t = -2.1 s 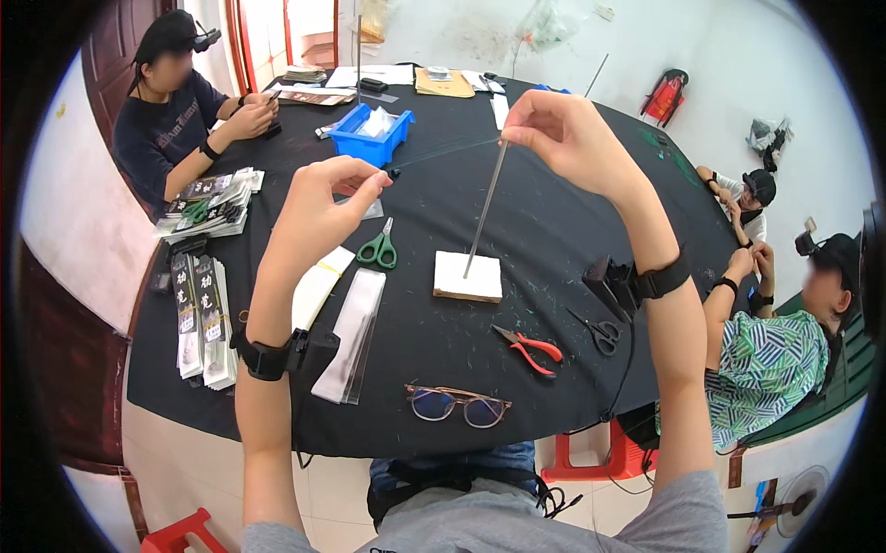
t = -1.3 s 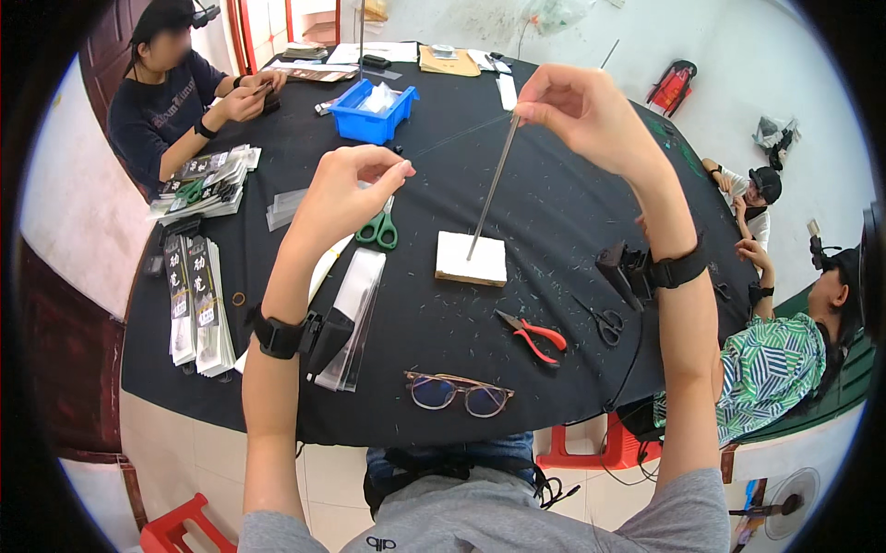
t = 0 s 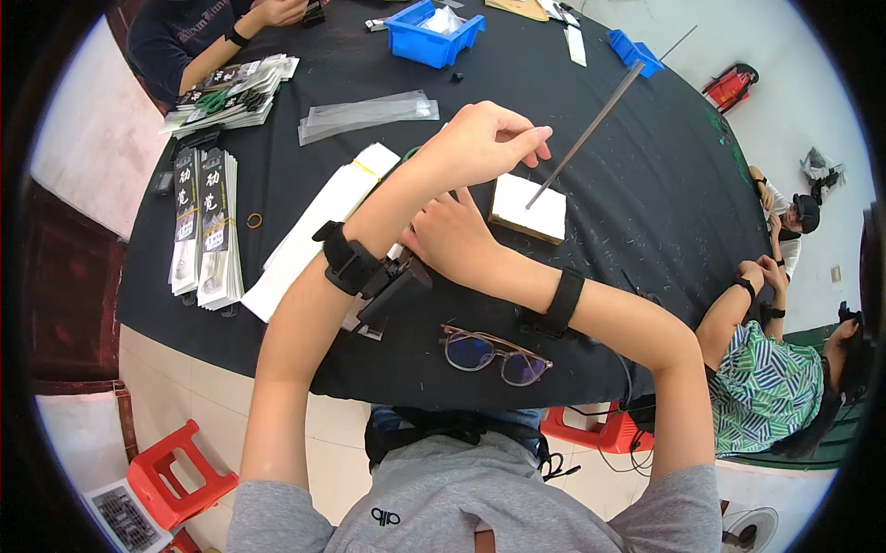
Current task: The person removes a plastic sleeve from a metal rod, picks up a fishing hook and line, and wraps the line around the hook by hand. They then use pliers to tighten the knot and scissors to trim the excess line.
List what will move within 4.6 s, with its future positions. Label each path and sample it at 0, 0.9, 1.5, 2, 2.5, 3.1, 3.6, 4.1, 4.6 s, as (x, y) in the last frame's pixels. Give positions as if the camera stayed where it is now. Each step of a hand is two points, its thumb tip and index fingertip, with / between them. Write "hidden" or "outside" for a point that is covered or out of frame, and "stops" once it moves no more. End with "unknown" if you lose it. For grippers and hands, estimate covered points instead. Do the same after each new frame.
clear plastic sleeve: hidden (572, 163) (684, 90) (690, 29) (629, 16) (640, 72) (621, 105) (633, 65) hidden
left hand: (547, 138)/(537, 156) (534, 132)/(523, 149) (537, 129)/(526, 156) (543, 129)/(534, 152) (547, 125)/(539, 152) (511, 113)/(522, 124) (615, 57)/(613, 46) (625, 2)/(622, 0) unknown
right hand: (396, 238)/(408, 193) (580, 201)/(568, 166) (697, 82)/(671, 64) (674, 14)/(655, 14) (644, 33)/(638, 32) (577, 130)/(567, 129) (549, 166)/(544, 167) (619, 93)/(619, 57) outside

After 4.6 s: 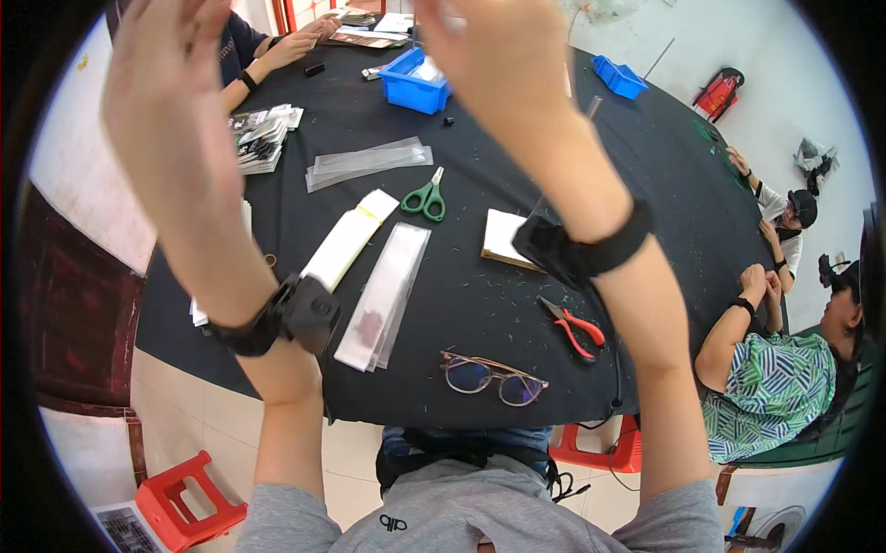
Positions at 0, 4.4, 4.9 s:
left hand: outside (564, 140)/(579, 140) (608, 231)/(605, 229)
right hand: (437, 6)/outside (677, 181)/(675, 177) (627, 216)/(621, 204)

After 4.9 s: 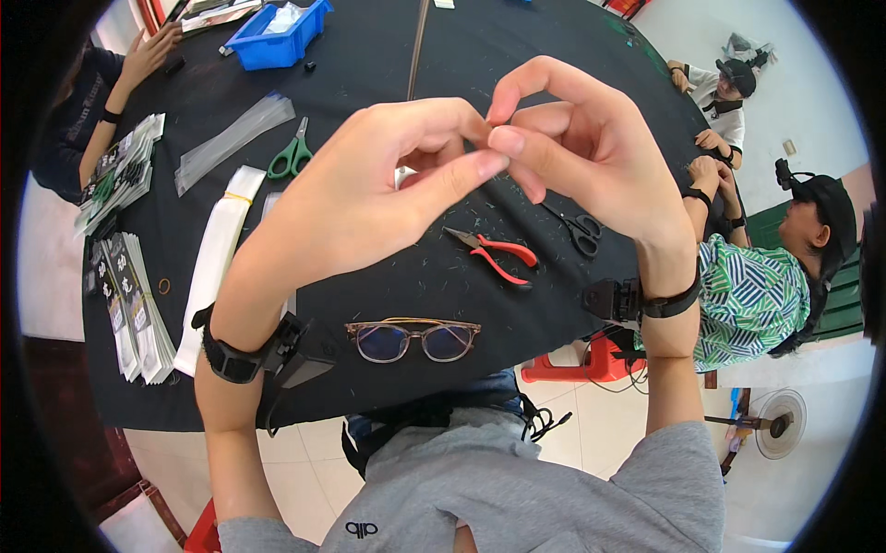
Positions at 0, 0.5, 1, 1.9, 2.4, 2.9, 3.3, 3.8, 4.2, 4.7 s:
green fishing line with hooks: (493, 133) (482, 159) (477, 125) (443, 118) (451, 138) (467, 140) (463, 148) (457, 159) hidden hidden
left hand: (481, 166)/(481, 161) (433, 166)/(434, 195) (444, 87)/(427, 145) (311, 29)/(337, 82) (343, 18)/(371, 86) (357, 14)/(389, 80) (353, 13)/(389, 76) (361, 13)/(395, 82) (396, 1)/(438, 83) (465, 9)/(506, 105)
right hand: (503, 141)/(494, 124) (526, 162)/(511, 165) (506, 184)/(480, 207) (505, 185)/(470, 206) (488, 214)/(469, 210) (497, 207)/(493, 198) (508, 209)/(500, 186) (491, 210)/(473, 199) (456, 230)/(443, 232) (406, 243)/(396, 240)

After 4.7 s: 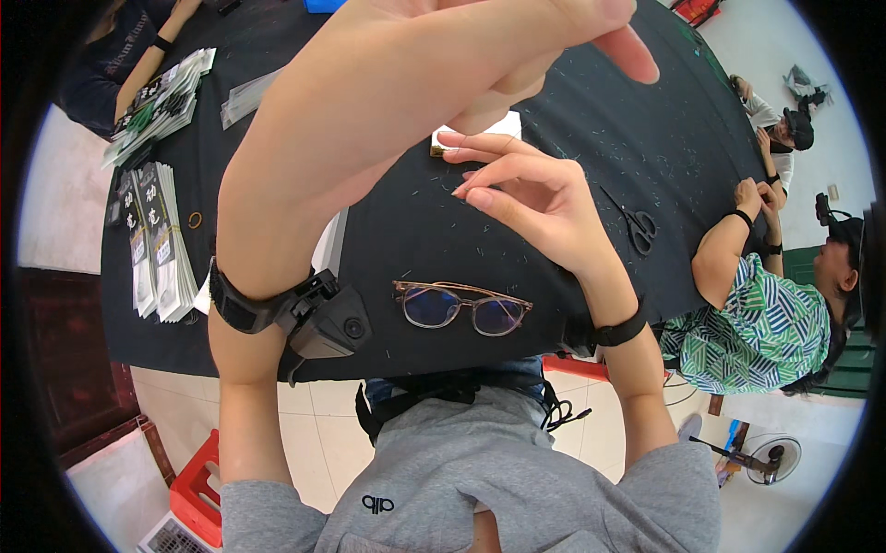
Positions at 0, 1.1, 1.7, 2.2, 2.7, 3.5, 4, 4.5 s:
green fishing line with hooks: hidden (561, 160) (476, 223) (521, 277) (524, 290) (522, 263) (532, 269) (535, 268)
left hand: outside/(621, 76) (498, 185)/(438, 216) (367, 419)/(600, 57) (492, 286)/(499, 269) (508, 298)/(506, 286) (503, 285)/(507, 272) (507, 290)/(517, 274) unknown
right hand: (474, 201)/(463, 196) (588, 183)/(592, 174) (530, 263)/(543, 237) (542, 299)/(552, 276) (546, 307)/(554, 283) (544, 284)/(570, 248) (527, 281)/(553, 258) (523, 290)/(547, 270)

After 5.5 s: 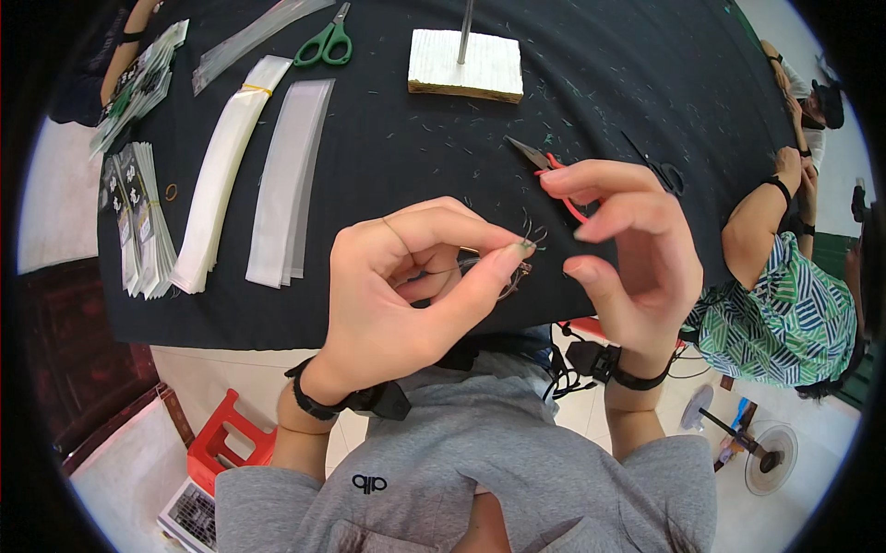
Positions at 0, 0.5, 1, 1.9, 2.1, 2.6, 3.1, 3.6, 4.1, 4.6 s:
green fishing line with hooks: (529, 242) (539, 269) (539, 268) (514, 246) (509, 241) (498, 229) (511, 238) stops
red-handled pliers: (552, 169) (552, 169) (552, 169) (552, 169) (554, 172) (596, 161) (561, 248) (553, 244) (568, 239) (558, 241)
left hand: (501, 264)/(512, 242) (510, 287)/(520, 267) (516, 281)/(523, 268) (493, 265)/(507, 253) (493, 261)/(504, 251) (474, 252)/(489, 239) (493, 258)/(503, 245) stops
right hand: (544, 266)/(577, 235) (542, 283)/(548, 247) (539, 273)/(554, 252) (585, 208)/(602, 181) (559, 208)/(582, 183) (607, 209)/(611, 205) (564, 305)/(580, 284) (562, 300)/(583, 285) stops

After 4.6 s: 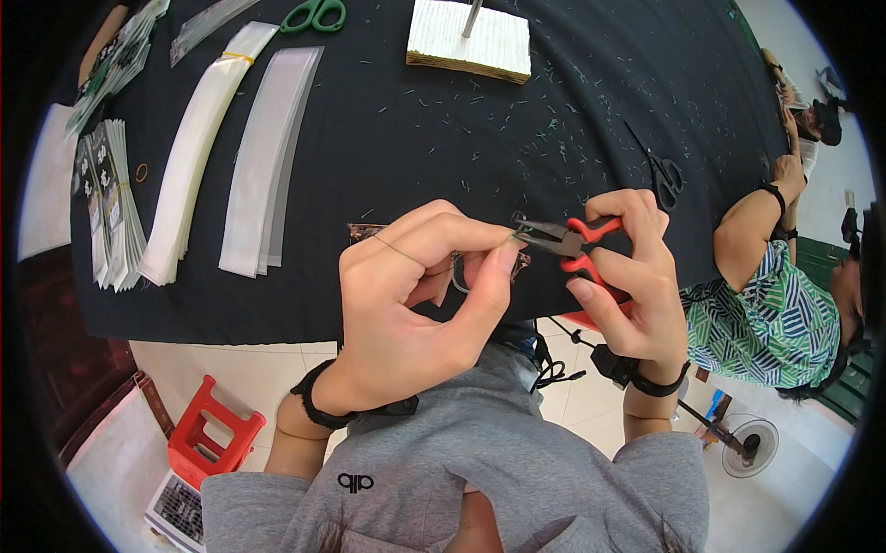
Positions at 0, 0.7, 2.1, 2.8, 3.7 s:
green fishing line with hooks: (516, 229) (505, 230) (506, 214) (522, 235) (531, 241)
red-handled pliers: (577, 245) (596, 173) (567, 153) stops
black scissors: (660, 171) (660, 171) (701, 186) (567, 235) (568, 240)
left hand: (499, 252)/(507, 237) (490, 248)/(502, 247) (493, 234)/(506, 230) (505, 254)/(513, 242) (511, 263)/(525, 239)
right hand: (567, 297)/(589, 286) (588, 215)/(610, 212) (655, 188)/(659, 175) (535, 294)/(583, 211) (567, 271)/(593, 221)

